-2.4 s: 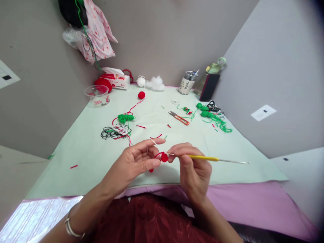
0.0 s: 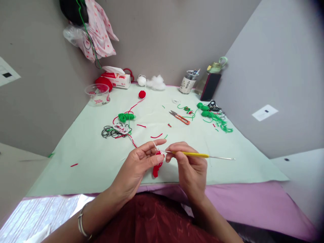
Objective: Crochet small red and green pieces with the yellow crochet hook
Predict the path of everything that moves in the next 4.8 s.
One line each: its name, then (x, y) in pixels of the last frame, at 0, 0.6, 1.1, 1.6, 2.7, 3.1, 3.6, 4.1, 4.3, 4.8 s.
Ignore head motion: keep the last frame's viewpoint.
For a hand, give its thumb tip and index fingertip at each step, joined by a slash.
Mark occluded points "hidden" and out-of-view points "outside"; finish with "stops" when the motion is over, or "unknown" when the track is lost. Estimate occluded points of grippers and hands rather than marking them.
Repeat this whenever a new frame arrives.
yellow crochet hook: (197, 155) (199, 158) (204, 171) (206, 159) (208, 171) (212, 165) (211, 167) (210, 167) (212, 169) (212, 168)
left hand: (167, 153)/(165, 140) (164, 151)/(162, 140) (163, 151)/(162, 144) (163, 150)/(159, 151) (165, 153)/(163, 155) (163, 150)/(160, 152) (163, 150)/(160, 153) (163, 150)/(160, 154) (164, 151)/(161, 157) (166, 153)/(164, 153)
right hand: (176, 151)/(169, 150) (175, 155)/(167, 153) (178, 157)/(168, 155) (183, 153)/(175, 151) (180, 158)/(169, 158) (185, 156)/(177, 153) (183, 157)/(173, 155) (182, 158)/(172, 157) (182, 159)/(172, 159) (185, 158)/(176, 157)

